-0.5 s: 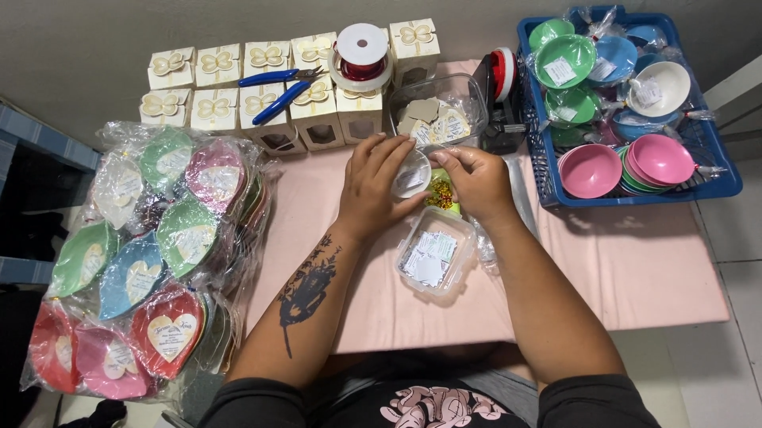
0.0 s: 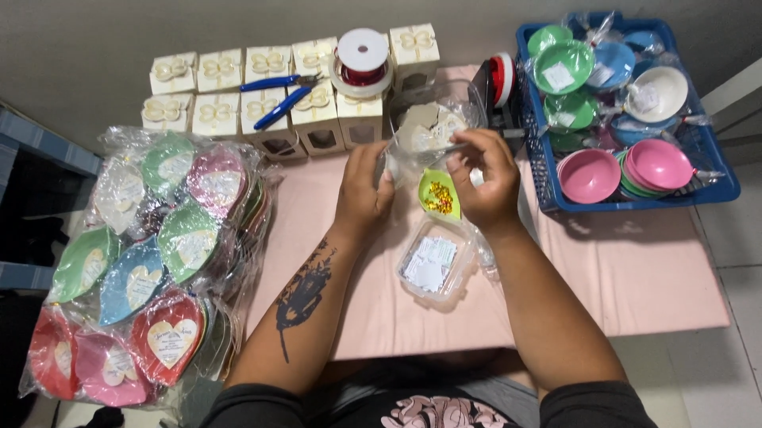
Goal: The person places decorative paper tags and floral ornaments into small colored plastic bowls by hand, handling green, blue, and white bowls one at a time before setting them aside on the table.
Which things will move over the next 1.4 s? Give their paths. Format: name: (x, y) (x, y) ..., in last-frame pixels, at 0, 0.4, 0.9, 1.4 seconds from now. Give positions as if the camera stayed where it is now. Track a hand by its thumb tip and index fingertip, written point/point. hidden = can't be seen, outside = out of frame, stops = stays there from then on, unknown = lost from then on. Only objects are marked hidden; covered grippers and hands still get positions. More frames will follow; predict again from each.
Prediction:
left hand: (389, 177)/(392, 146) (369, 171)/(382, 137) (389, 180)/(408, 157) (408, 187)/(410, 161)
right hand: (454, 156)/(457, 135) (412, 196)/(399, 175) (411, 197)/(400, 171) (415, 203)/(406, 156)

